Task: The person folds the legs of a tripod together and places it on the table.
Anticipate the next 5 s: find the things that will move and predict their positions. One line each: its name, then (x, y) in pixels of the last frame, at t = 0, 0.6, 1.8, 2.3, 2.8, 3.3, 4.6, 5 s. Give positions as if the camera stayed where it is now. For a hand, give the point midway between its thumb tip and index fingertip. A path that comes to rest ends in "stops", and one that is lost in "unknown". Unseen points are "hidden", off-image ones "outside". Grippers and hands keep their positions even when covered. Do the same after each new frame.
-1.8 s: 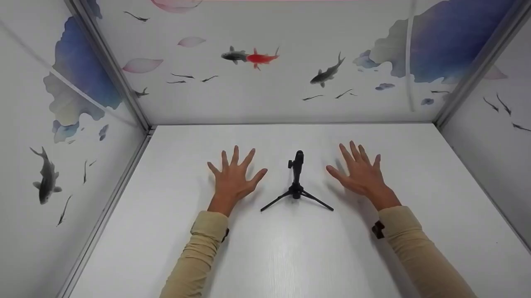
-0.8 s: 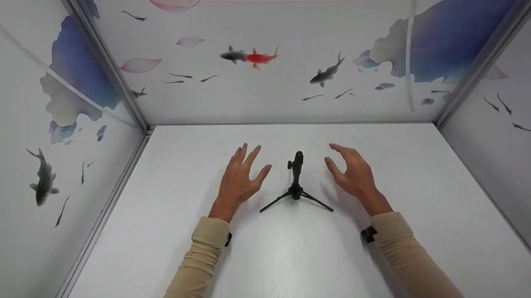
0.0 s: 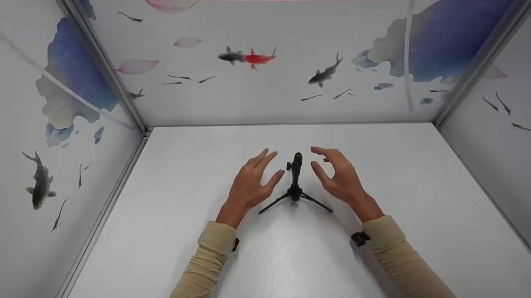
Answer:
left hand: (283, 163) (287, 166) (289, 184) (291, 192) (294, 193) stops
right hand: (316, 158) (309, 158) (302, 160) stops

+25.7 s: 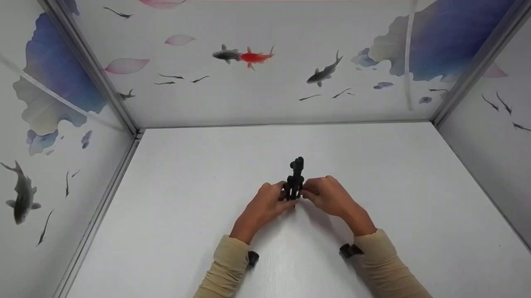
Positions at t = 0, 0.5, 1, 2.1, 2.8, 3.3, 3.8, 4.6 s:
left hand: (299, 197) (299, 197) (299, 197) (300, 197) (300, 197) (298, 189) (305, 167) (291, 165)

